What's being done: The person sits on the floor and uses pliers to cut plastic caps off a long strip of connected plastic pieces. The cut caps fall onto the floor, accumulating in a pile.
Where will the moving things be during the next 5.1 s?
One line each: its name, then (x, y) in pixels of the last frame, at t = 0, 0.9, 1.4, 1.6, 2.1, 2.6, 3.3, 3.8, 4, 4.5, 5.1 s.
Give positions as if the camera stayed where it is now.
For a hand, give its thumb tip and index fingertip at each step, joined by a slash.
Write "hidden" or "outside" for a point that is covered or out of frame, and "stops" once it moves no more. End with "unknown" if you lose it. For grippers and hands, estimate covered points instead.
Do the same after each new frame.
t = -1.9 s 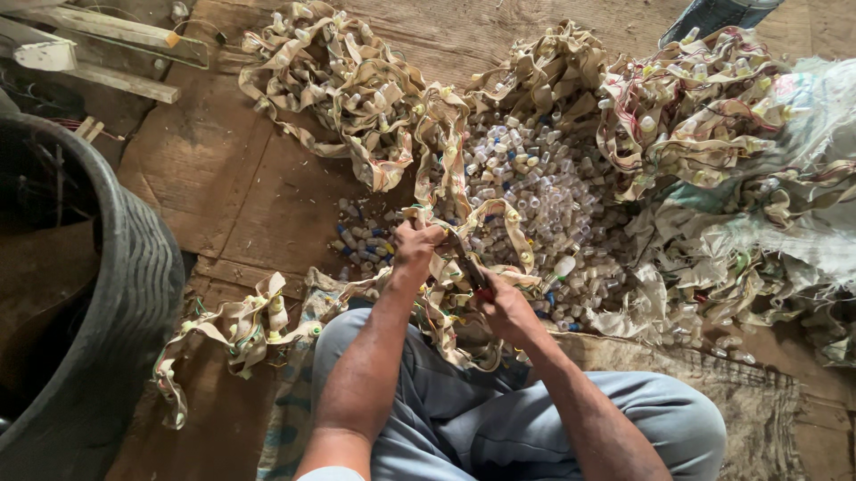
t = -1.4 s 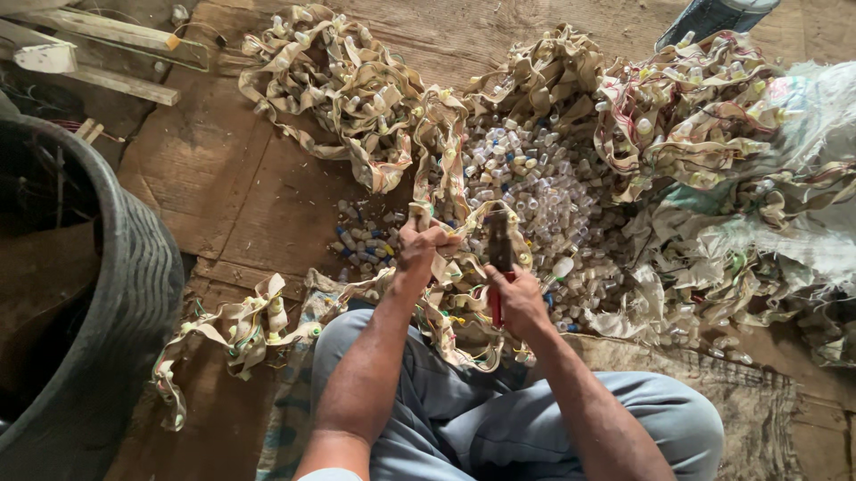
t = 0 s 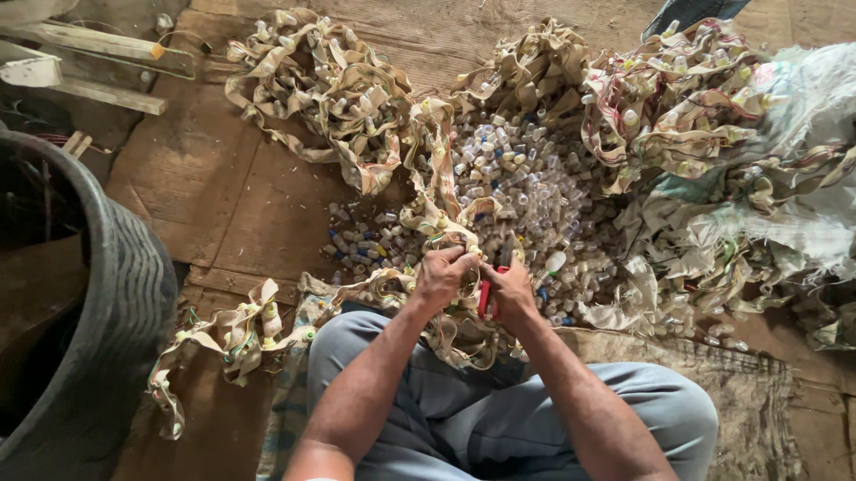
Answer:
red-handled pliers: (498, 271) (516, 241) (505, 250) (483, 271) (487, 280) (464, 263) (464, 266) (462, 272) (462, 273) (495, 270) (516, 250)
long beige strip with plastic caps: (461, 246) (461, 249) (450, 247) (439, 246) (434, 243) (425, 237) (425, 238) (427, 246) (427, 246) (430, 245) (467, 253)
left hand: (475, 255)/(471, 267) (474, 256)/(471, 252) (461, 242)/(458, 247) (445, 229)/(445, 234) (432, 223)/(427, 225) (432, 221)/(429, 223) (437, 227)/(429, 230) (434, 241)/(433, 237) (435, 242)/(432, 237) (432, 236)/(436, 231) (453, 278)/(464, 269)
right hand: (481, 261)/(488, 260) (495, 252)/(505, 247) (493, 261)/(497, 255) (475, 285)/(477, 273) (477, 292)/(465, 294) (478, 300)/(467, 276) (472, 299)/(465, 272) (480, 310)/(477, 303) (479, 313)/(466, 299) (481, 272)/(485, 284) (502, 256)/(502, 249)

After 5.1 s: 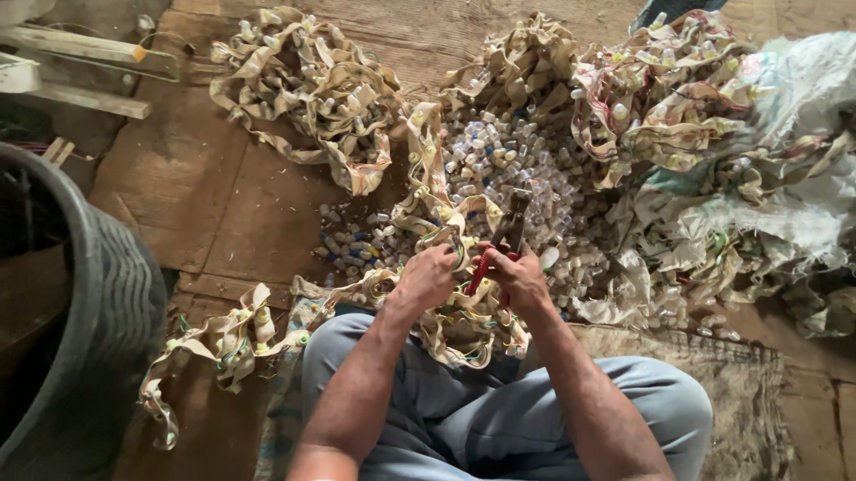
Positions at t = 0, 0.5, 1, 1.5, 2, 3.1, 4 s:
red-handled pliers: (506, 243) (498, 241) (520, 239) (500, 260) (488, 255) (465, 269) (497, 264)
long beige strip with plastic caps: (457, 249) (459, 244) (462, 247) (443, 241) (425, 240) (420, 238) (428, 240)
left hand: (444, 274)/(455, 264) (474, 251)/(476, 258) (471, 248)/(471, 253) (453, 234)/(454, 240) (426, 220)/(431, 218) (431, 225)/(432, 225) (429, 238)/(440, 239)
right hand: (493, 250)/(492, 243) (477, 254)/(485, 243) (497, 243)/(503, 237) (489, 251)/(491, 255) (481, 266)/(479, 263) (481, 313)/(464, 272) (483, 261)/(487, 280)

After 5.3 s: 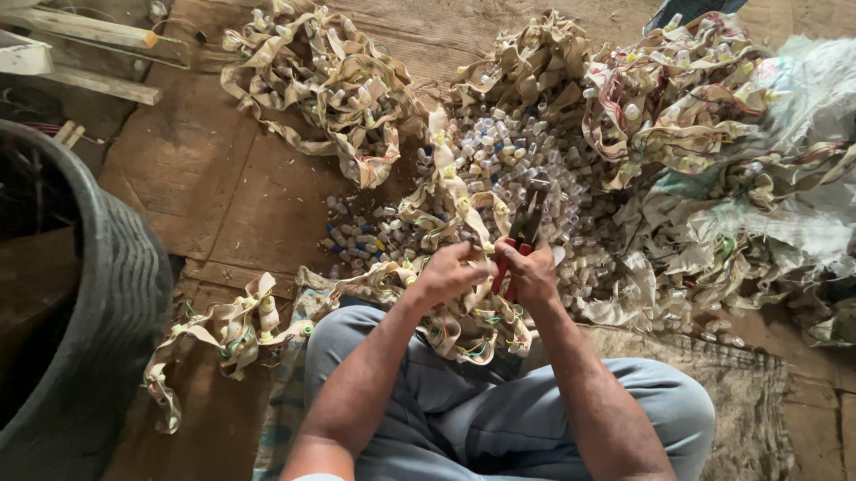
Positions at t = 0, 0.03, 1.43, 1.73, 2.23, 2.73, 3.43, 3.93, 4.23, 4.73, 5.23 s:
red-handled pliers: (522, 237) (522, 238) (488, 257) (475, 262) (474, 262) (474, 265) (472, 262) (492, 267) (494, 262) (519, 245) (503, 243)
long beige strip with plastic caps: (479, 240) (478, 243) (430, 231) (427, 231) (437, 230) (437, 230) (438, 228) (434, 228) (436, 231) (481, 253) (474, 249)
left hand: (487, 271)/(478, 266) (486, 260)/(482, 261) (440, 225)/(429, 217) (437, 223)/(426, 218) (445, 229)/(428, 219) (441, 226)/(434, 216) (444, 228)/(434, 214) (437, 229)/(424, 210) (441, 231)/(433, 217) (469, 265)/(473, 260) (478, 258)/(481, 245)
right hand: (500, 248)/(505, 245) (499, 249)/(501, 249) (485, 270)/(484, 268) (477, 296)/(478, 277) (489, 296)/(479, 262) (486, 297)/(485, 263) (481, 292)/(472, 279) (481, 269)/(485, 278) (484, 269)/(484, 278) (496, 255)/(505, 249) (485, 269)/(493, 247)

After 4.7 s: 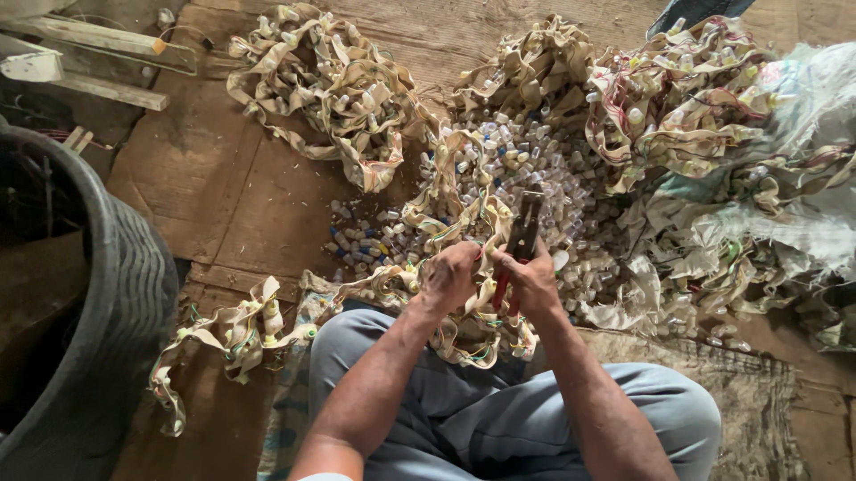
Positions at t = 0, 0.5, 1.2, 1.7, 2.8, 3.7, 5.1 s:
red-handled pliers: (519, 246) (503, 244) (516, 253) (500, 255) (475, 260) (498, 257) (524, 236)
long beige strip with plastic caps: (481, 254) (475, 249) (457, 245) (442, 240) (438, 225) (437, 231) (481, 250)
left hand: (469, 265)/(473, 260) (478, 259)/(482, 245) (473, 245)/(462, 232) (448, 224)/(436, 213) (448, 215)/(435, 203) (447, 223)/(442, 208) (482, 248)/(483, 246)
right hand: (496, 255)/(505, 249) (485, 270)/(494, 248) (501, 255)/(512, 240) (490, 265)/(493, 271) (480, 301)/(475, 286) (488, 269)/(488, 272) (505, 258)/(518, 242)

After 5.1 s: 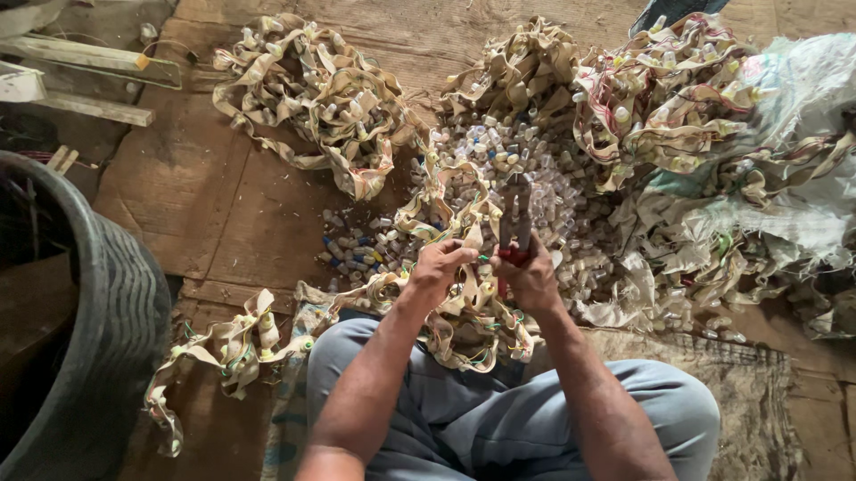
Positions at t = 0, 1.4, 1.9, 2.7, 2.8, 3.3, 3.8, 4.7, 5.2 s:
red-handled pliers: (514, 238) (481, 258) (465, 265) (466, 265) (468, 266) (492, 257) (513, 247) (506, 237) (503, 241)
long beige strip with plastic caps: (472, 254) (423, 238) (422, 236) (425, 240) (425, 240) (428, 238) (462, 250) (465, 254) (460, 250)
left hand: (473, 252)/(474, 250) (428, 221)/(416, 219) (430, 220)/(419, 218) (434, 229)/(420, 223) (434, 228)/(420, 222) (431, 235)/(431, 225) (458, 261)/(463, 252) (471, 257)/(472, 254) (472, 257)/(468, 251)
right hand: (496, 261)/(508, 244) (487, 287)/(480, 281) (484, 305)/(476, 281) (484, 301)/(482, 285) (478, 298)/(489, 281) (483, 272)/(491, 286) (504, 257)/(502, 248) (488, 258)/(503, 229) (484, 258)/(499, 238)

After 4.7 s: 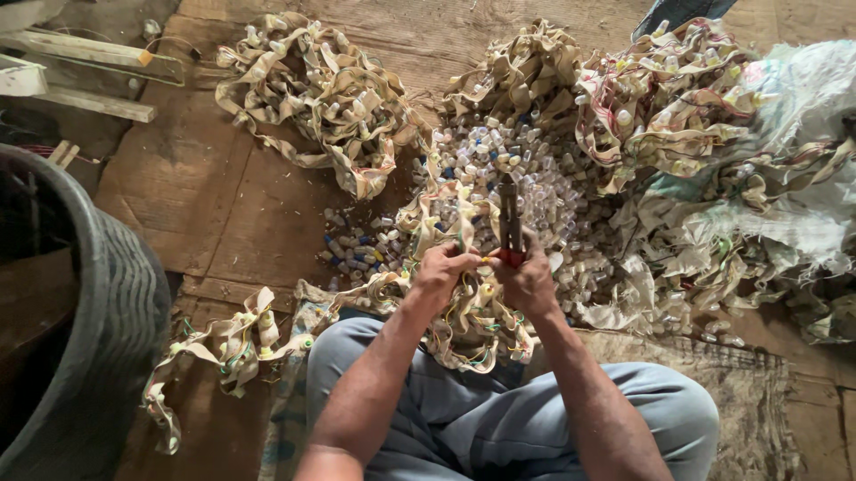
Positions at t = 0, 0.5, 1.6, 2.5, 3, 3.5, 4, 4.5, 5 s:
red-handled pliers: (511, 238) (508, 241) (497, 276) (469, 269) (469, 268) (472, 271) (471, 263) (482, 260) (518, 232)
long beige strip with plastic caps: (469, 254) (464, 250) (426, 244) (424, 243) (424, 242) (429, 242) (433, 244) (433, 245) (462, 257)
left hand: (475, 257)/(476, 254) (476, 257)/(473, 252) (424, 220)/(418, 219) (430, 220)/(423, 216) (430, 223)/(426, 217) (431, 223)/(424, 211) (434, 227)/(429, 209) (435, 227)/(437, 216) (456, 262)/(467, 248)
right hand: (492, 258)/(508, 230) (488, 258)/(504, 238) (485, 284)/(491, 283) (488, 314)/(470, 308) (493, 318)/(475, 311) (500, 313)/(487, 310) (469, 289)/(485, 291) (474, 279)/(480, 293) (494, 245)/(493, 242)

